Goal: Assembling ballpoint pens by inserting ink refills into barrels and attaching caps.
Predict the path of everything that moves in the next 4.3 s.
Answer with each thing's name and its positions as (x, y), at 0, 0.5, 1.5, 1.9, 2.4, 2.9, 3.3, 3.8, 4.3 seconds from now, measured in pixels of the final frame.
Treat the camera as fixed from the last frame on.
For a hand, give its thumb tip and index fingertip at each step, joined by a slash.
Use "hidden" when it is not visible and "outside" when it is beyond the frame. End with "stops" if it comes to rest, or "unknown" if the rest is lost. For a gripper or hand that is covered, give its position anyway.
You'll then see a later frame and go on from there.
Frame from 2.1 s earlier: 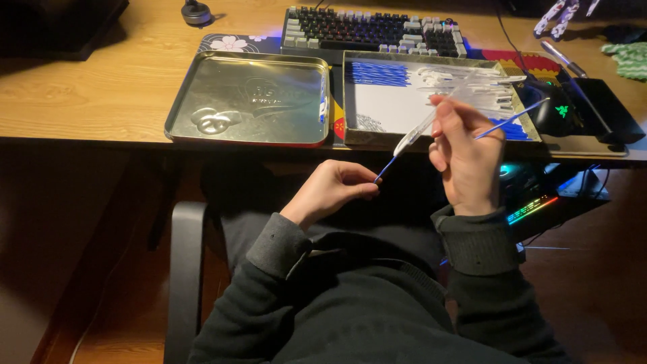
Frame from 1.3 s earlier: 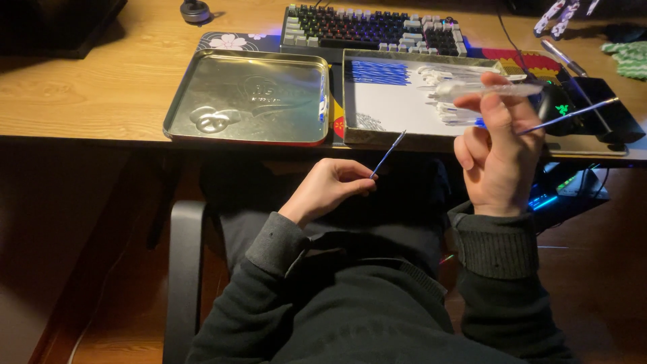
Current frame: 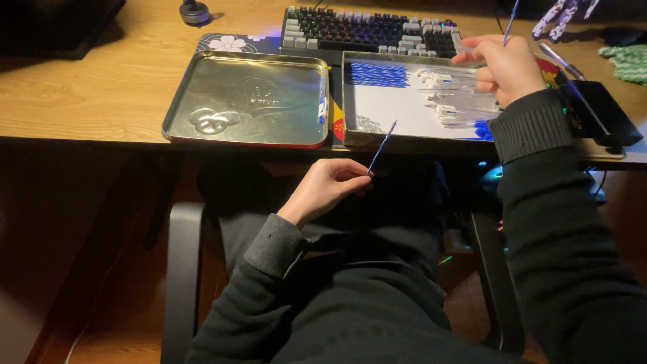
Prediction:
blue ink refill: (382, 148) (380, 146) (379, 145) (372, 142) (372, 136) (371, 137) (364, 134) (359, 126) (395, 69)
blue ink refill: (510, 25) (457, 37) (467, 44) (413, 93) (433, 63) (371, 96) (377, 86) (396, 108) (428, 49)
left hand: (370, 180)/(373, 179) (368, 180)/(372, 178) (369, 180)/(371, 180) (369, 176)/(372, 167) (369, 174)/(370, 165) (365, 174)/(369, 166) (363, 171)/(364, 160) (366, 160)/(371, 151) (359, 161)/(367, 161)
right hand: (479, 52)/(464, 46) (429, 57)/(419, 65) (434, 62)/(419, 68) (373, 110)/(364, 98) (381, 87)/(380, 79) (360, 122)/(360, 116) (368, 107)/(364, 109) (359, 127)/(353, 118) (397, 61)/(394, 64)

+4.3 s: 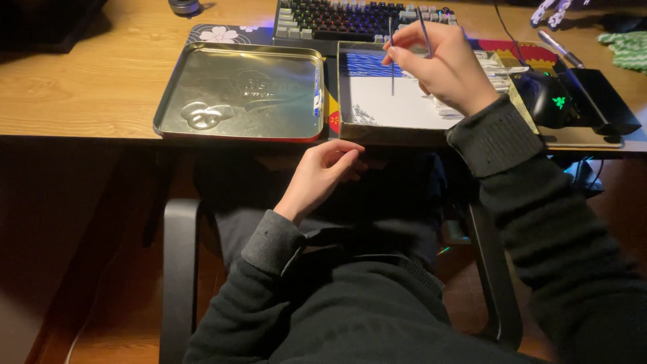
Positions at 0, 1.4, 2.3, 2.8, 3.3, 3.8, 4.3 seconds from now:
blue ink refill: (391, 58) (353, 65) hidden hidden hidden hidden hidden
blue ink refill: (426, 36) (345, 63) (438, 61) (451, 108) (456, 112) stops
left hand: (356, 154)/(365, 153) (350, 153)/(359, 155) (356, 158)/(364, 158) (287, 104)/(295, 89) (223, 90)/(213, 87) (231, 81)/(242, 56) (254, 61)/(248, 62)
right hand: (394, 49)/(391, 53) (361, 71)/(362, 74) (437, 34)/(403, 55) (459, 91)/(427, 99) (455, 96)/(425, 104) (455, 99)/(423, 110) (453, 99)/(422, 110)

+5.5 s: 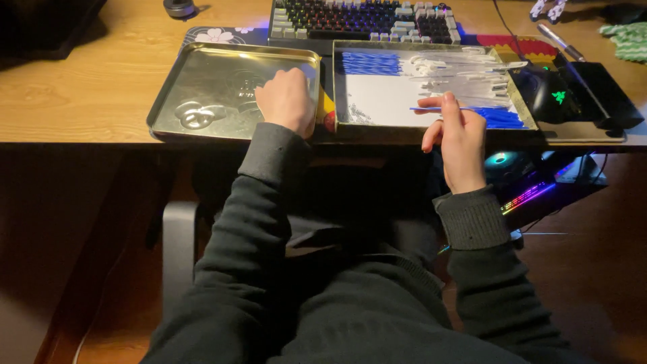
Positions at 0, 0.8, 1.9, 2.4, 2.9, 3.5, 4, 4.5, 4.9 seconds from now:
blue ink refill: (448, 109) (410, 121) (391, 142) (375, 149) (399, 127) (405, 120) (397, 122) (453, 105) (493, 97)
clear pen barrel with white clip: hidden (365, 143) (338, 137) (333, 130) (348, 148) (340, 151) (357, 145) (369, 154) (366, 149)
blue pen plunger cap: hidden (340, 157) (310, 114) (305, 119) (335, 103) (335, 103) (366, 112) (400, 121) (440, 101)
left hand: (294, 126)/(300, 101) (366, 156)/(371, 124) (335, 115)/(333, 123) (331, 117)/(328, 128) (351, 129)/(345, 120) (349, 131)/(342, 124) (371, 155)/(358, 142) (371, 167)/(371, 159) (367, 161)/(370, 154)
right hand: (448, 94)/(417, 110) (393, 112)/(376, 119) (361, 126)/(346, 125) (350, 137)/(337, 132) (372, 120)/(355, 125) (399, 108)/(377, 140) (363, 127)/(362, 123) (413, 100)/(406, 100) (449, 84)/(444, 82)

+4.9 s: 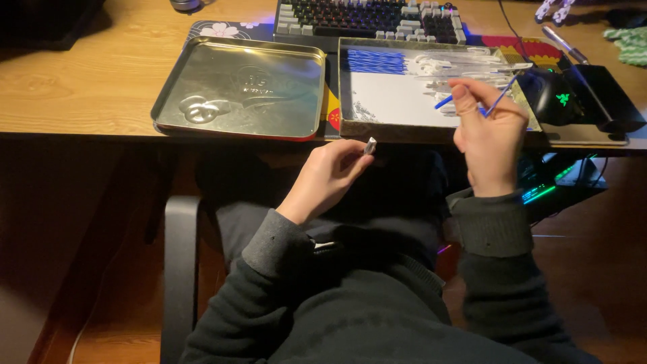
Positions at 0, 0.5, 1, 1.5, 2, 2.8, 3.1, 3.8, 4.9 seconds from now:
blue ink refill: (498, 99) (553, 99) (538, 110) (544, 103) (515, 107) (466, 114) (450, 111) (512, 99) (508, 78)
clear pen barrel with white clip: (370, 148) (368, 146) (370, 148) (368, 147) (357, 167) (388, 131) (396, 121) (469, 68) (469, 62)
blue pen plunger cap: (445, 102) (508, 111) (500, 119) hidden hidden hidden hidden hidden hidden
blue ink refill: hidden hidden hidden hidden hidden (385, 131) (388, 135) (405, 158) (381, 129)
left hand: (371, 160)/(374, 153) (368, 158)/(370, 155) (369, 160)/(371, 155) (368, 157)/(367, 157) (366, 156)/(371, 126) (357, 135)/(357, 127) (383, 160)/(382, 153) (386, 189)/(386, 181) (374, 168)/(375, 173)
right hand: (455, 85)/(450, 83) (522, 106)/(524, 101) (510, 120)/(509, 117) (505, 112)/(513, 110) (378, 176)/(369, 171) (419, 130)/(413, 121) (399, 117)/(397, 110) (454, 88)/(448, 85) (464, 83)/(459, 80)

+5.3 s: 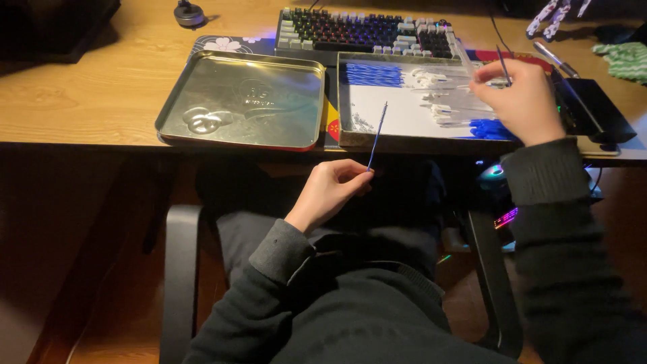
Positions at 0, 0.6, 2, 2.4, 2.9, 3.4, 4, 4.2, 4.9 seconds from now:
blue ink refill: (503, 69) (491, 61) (415, 92) (420, 92) (419, 77) (362, 92) (365, 92) (369, 85) (359, 105)
blue ink refill: (377, 136) (366, 130) (372, 132) (374, 137) (371, 136) (370, 143) (368, 141) (357, 131) (327, 119)
left hand: (371, 175)/(373, 178) (363, 169)/(364, 175) (366, 172)/(367, 176) (366, 174)/(369, 170) (370, 179)/(371, 178) (369, 180)/(369, 181) (369, 179)/(369, 180) (364, 169)/(366, 168) (345, 149)/(353, 146)
right hand: (474, 85)/(474, 82) (477, 81)/(478, 84) (388, 100)/(373, 91) (381, 101)/(376, 94) (373, 92)/(372, 88) (355, 118)/(355, 113) (358, 114)/(359, 111) (356, 104)/(353, 102) (338, 130)/(337, 122)

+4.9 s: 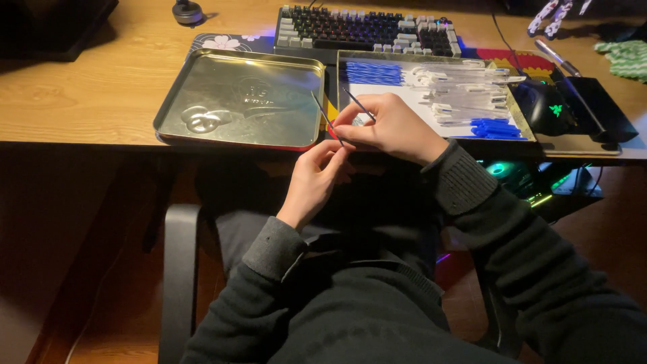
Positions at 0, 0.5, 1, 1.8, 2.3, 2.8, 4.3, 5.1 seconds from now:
blue ink refill: (361, 106) (366, 76) (348, 79) (361, 68) (365, 69) hidden hidden hidden
blue ink refill: (329, 120) (355, 96) (355, 77) (360, 76) hidden hidden hidden hidden
left hand: (346, 150)/(355, 147) (352, 154)/(358, 150) (350, 158)/(358, 153) (348, 159)/(354, 156) (347, 160)/(355, 158) (353, 149)/(363, 152) (356, 145)/(355, 145) (348, 141)/(348, 135)
right hand: (340, 131)/(338, 123) (350, 94)/(353, 96) (366, 88)/(366, 95) (370, 80)/(371, 82) (368, 76)/(373, 79) (386, 85)/(369, 112) (364, 157)/(358, 150) (371, 147)/(368, 139)

